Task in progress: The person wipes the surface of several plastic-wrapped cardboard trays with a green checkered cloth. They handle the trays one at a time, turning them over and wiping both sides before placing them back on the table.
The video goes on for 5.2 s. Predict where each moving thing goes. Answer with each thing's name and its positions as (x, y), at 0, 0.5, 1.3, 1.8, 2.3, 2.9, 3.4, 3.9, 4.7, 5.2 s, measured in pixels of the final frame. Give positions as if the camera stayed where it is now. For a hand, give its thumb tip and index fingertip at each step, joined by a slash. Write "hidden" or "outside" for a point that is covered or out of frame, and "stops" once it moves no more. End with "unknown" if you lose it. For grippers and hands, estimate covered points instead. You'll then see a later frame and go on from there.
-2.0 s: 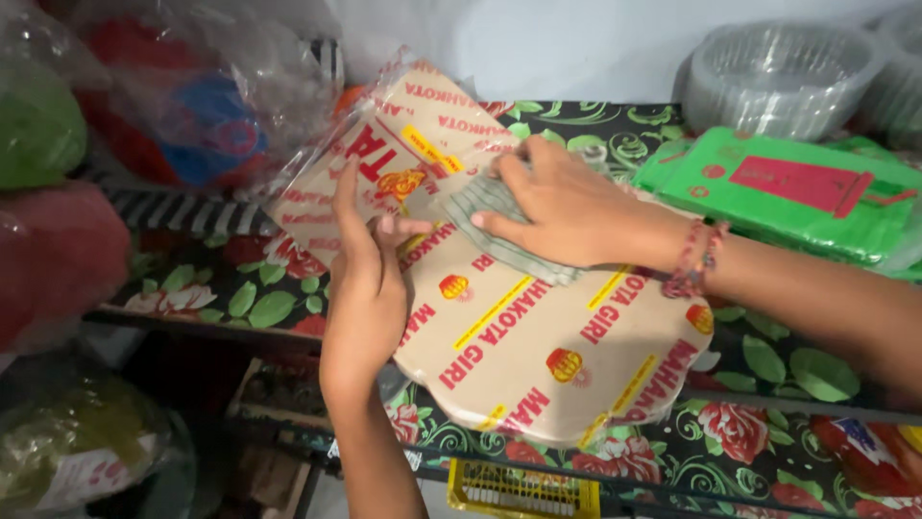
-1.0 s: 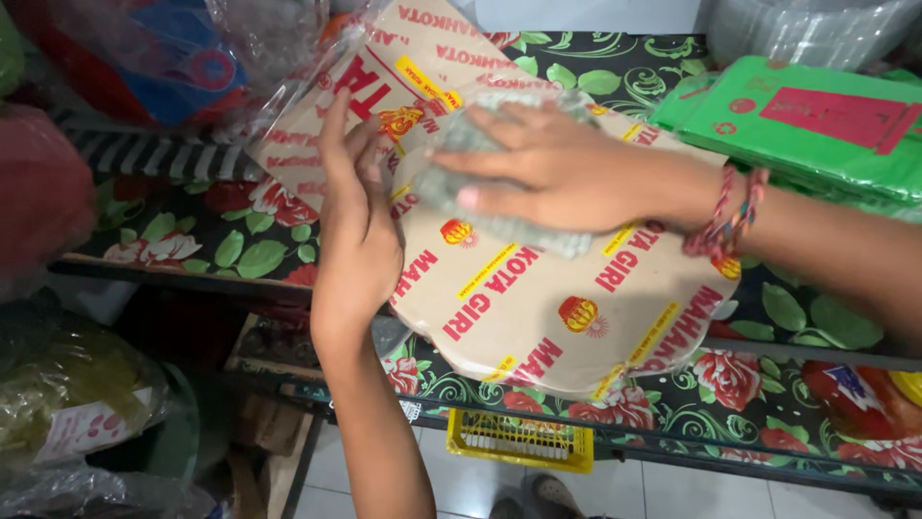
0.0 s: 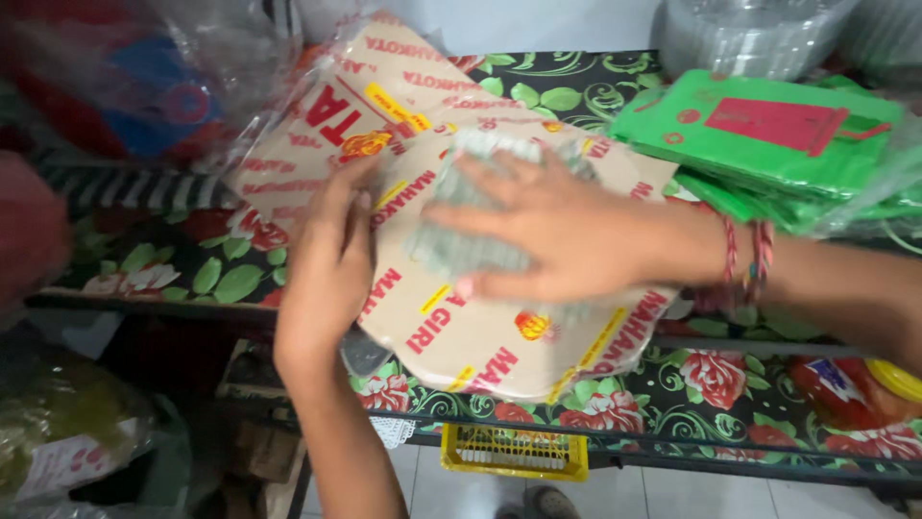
green checkered cloth: (504, 216) (588, 301) (711, 251) outside outside outside outside (718, 292) (524, 263) (509, 200)
wrapped scalloped cardboard tray: (516, 262) (498, 264) (532, 240) (672, 264) (740, 210) (721, 213) (734, 209) (786, 194) stops
wrapped scalloped cardboard tray: hidden hidden hidden (437, 242) (437, 242) (437, 242) (437, 242) (437, 242) (475, 245) (470, 246)
left hand: (367, 193)/(371, 162) (360, 199)/(354, 169) (347, 218)/(340, 181) (587, 276)/(546, 196) (732, 218)/(650, 156) (759, 224)/(694, 162) (792, 245)/(714, 172) (588, 358)/(535, 290) (383, 310)/(391, 282) (389, 325)/(379, 280)
right hand: (483, 291)/(433, 214) (633, 390)/(523, 330) (688, 310)/(665, 319) (895, 335)/(895, 302) outside outside/(898, 230) outside (769, 311)/(695, 239) (546, 348)/(467, 260) (510, 258)/(470, 202)

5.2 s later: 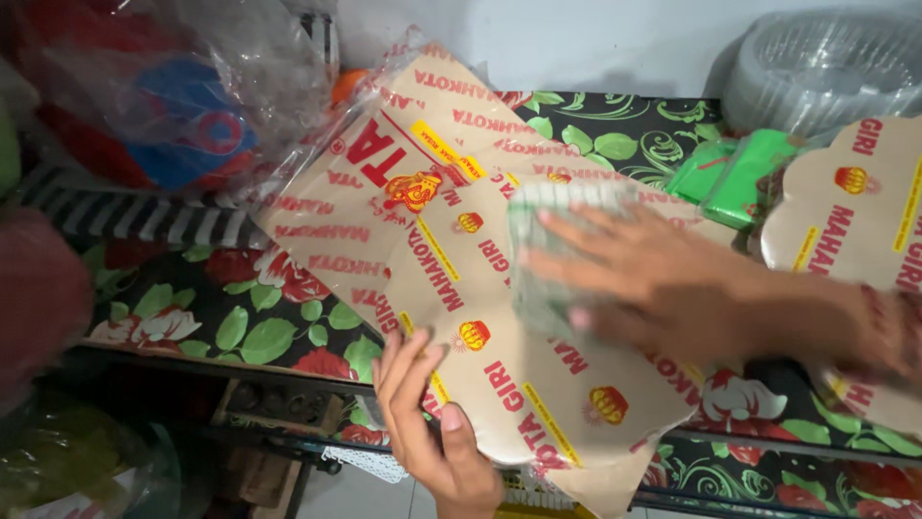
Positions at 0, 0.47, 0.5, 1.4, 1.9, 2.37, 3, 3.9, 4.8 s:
green checkered cloth: (579, 259) (470, 268) (466, 290) (474, 241) (554, 333) (469, 216) (566, 291) (572, 370) (536, 380)
left hand: (449, 405)/(431, 345) (442, 408)/(371, 339) (443, 416)/(372, 340) (432, 415)/(374, 331) (420, 416)/(374, 332) (426, 398)/(368, 328) (424, 398)/(357, 337) (416, 390)/(338, 336) (421, 388)/(343, 333)
right hand: (579, 325)/(533, 258) (469, 340)/(431, 257) (476, 357)/(432, 272) (470, 318)/(434, 219) (614, 409)/(514, 324) (464, 280)/(427, 204) (587, 362)/(520, 279) (624, 460)/(532, 380) (580, 470)/(491, 382)

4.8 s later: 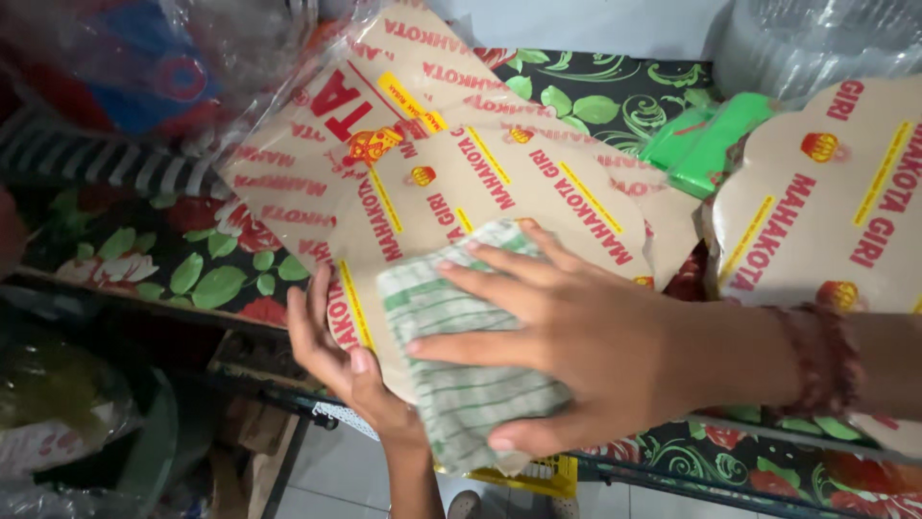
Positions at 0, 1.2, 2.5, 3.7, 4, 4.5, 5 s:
green checkered cloth: (473, 346) (525, 179) (425, 164) (397, 291) (430, 227) (373, 253) (417, 211)
left hand: (357, 347)/(291, 290) (360, 359)/(309, 295) (358, 360)/(287, 306) (378, 346)/(289, 301) (345, 371)/(303, 293) (326, 408)/(298, 294) (323, 400)/(295, 292)
right hand: (510, 439)/(423, 345) (508, 240)/(487, 162) (430, 223)/(400, 159) (426, 376)/(357, 300) (452, 300)/(398, 228) (393, 328)/(331, 247) (430, 287)/(373, 209)

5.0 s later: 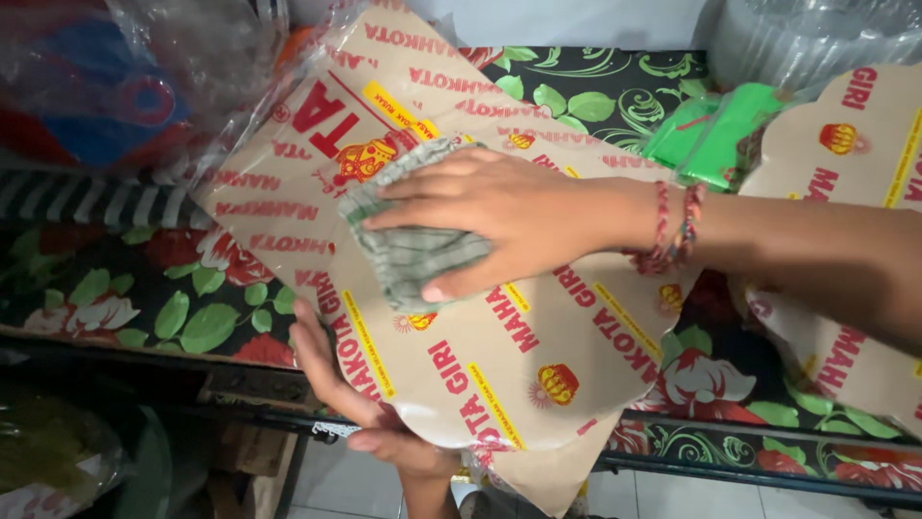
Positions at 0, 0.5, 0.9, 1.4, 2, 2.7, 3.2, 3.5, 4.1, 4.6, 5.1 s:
green checkered cloth: (421, 228) (463, 337) (562, 236) (513, 299) (550, 206) (522, 295) (505, 187) (490, 188) (524, 255) (425, 254) (528, 296)
left hand: (343, 444)/(297, 324) (332, 447)/(297, 322) (409, 402)/(302, 321) (409, 404)/(311, 324) (453, 403)/(373, 341) (447, 392)/(380, 337) (445, 391)/(384, 330) (445, 390)/(386, 325) (435, 396)/(372, 334) (415, 399)/(311, 371) (407, 423)/(304, 377)
right hand: (441, 307)/(373, 229) (519, 434)/(423, 364) (584, 328)/(508, 250) (529, 396)/(457, 291) (549, 280)/(505, 192) (535, 383)/(467, 280) (497, 264)/(458, 173) (480, 267)/(445, 174) (530, 346)/(476, 238) (421, 339)/(376, 234) (533, 385)/(479, 274)

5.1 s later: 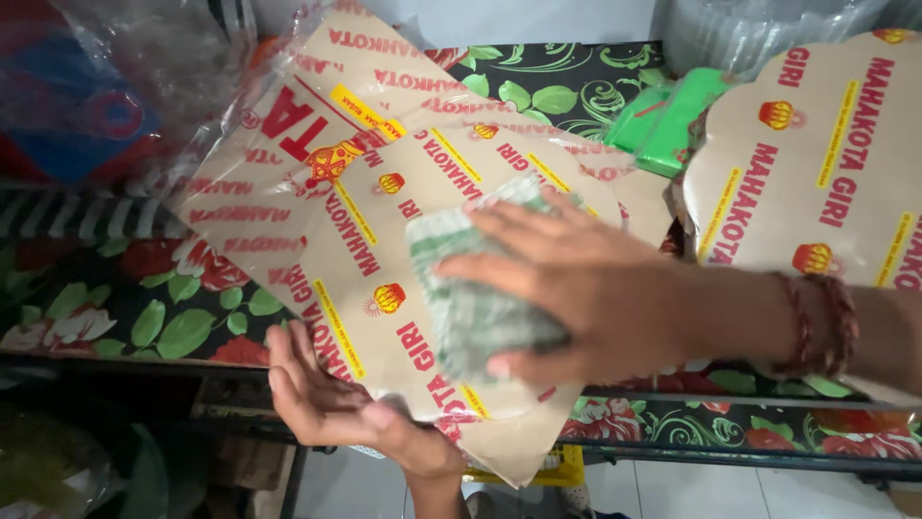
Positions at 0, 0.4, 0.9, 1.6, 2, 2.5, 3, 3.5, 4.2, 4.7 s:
green checkered cloth: (493, 281) (448, 199) (408, 307) (506, 258) (513, 262) (493, 334) (592, 413) (617, 442) outside outside
wrapped scalloped cardboard tray: (464, 274) (471, 272) (468, 270) (465, 263) (461, 260) (444, 282) (420, 300) (485, 353) (612, 309) (738, 318)
left hand: (377, 407)/(277, 371) (379, 391)/(280, 372) (378, 411)/(262, 389) (347, 379)/(322, 333) (321, 418)/(334, 356) (326, 473)/(318, 367) (381, 412)/(323, 438) (418, 386)/(288, 443) (415, 405)/(423, 405) (541, 392)/(551, 395)
right hand: (502, 366)/(445, 263) (445, 272)/(409, 180) (432, 401)/(357, 297) (539, 311)/(480, 237) (526, 335)/(479, 239) (514, 465)/(462, 306) (596, 455)/(576, 436) outside (912, 483)/outside outside

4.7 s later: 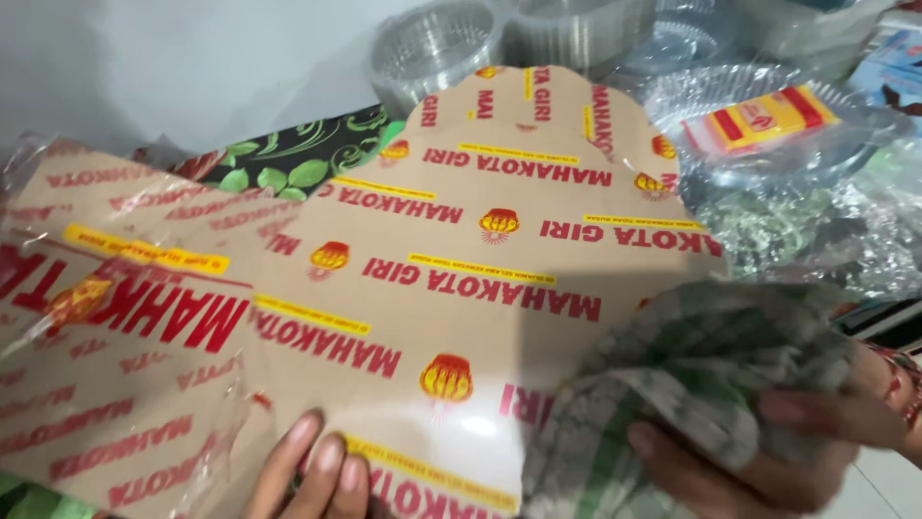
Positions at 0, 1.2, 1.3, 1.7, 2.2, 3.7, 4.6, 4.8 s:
green checkered cloth: (684, 404) (661, 305) (645, 305) (612, 328) (546, 341) (354, 457) (346, 433) (360, 432)
wrapped scalloped cardboard tray: (483, 310) (513, 201) (513, 202) (521, 180) stops
wrapped rectangular Mahkota paper pack: (122, 317) (122, 317) (122, 317) (122, 317) (122, 317) (114, 347) (95, 351) (90, 358)
left hand: (343, 443)/(339, 444) (540, 343)/(503, 264) (543, 347)/(502, 266) (527, 363)/(500, 303) (414, 499)/(402, 472) (238, 475)/(227, 443) (246, 470)/(242, 448) (259, 480)/(231, 448)
right hand: (667, 409)/(640, 456) (703, 363)/(615, 281) (693, 365)/(598, 287) (670, 365)/(565, 313) (574, 362)/(504, 342) (349, 459)/(290, 461) (337, 449)/(276, 442) (350, 444)/(306, 425)

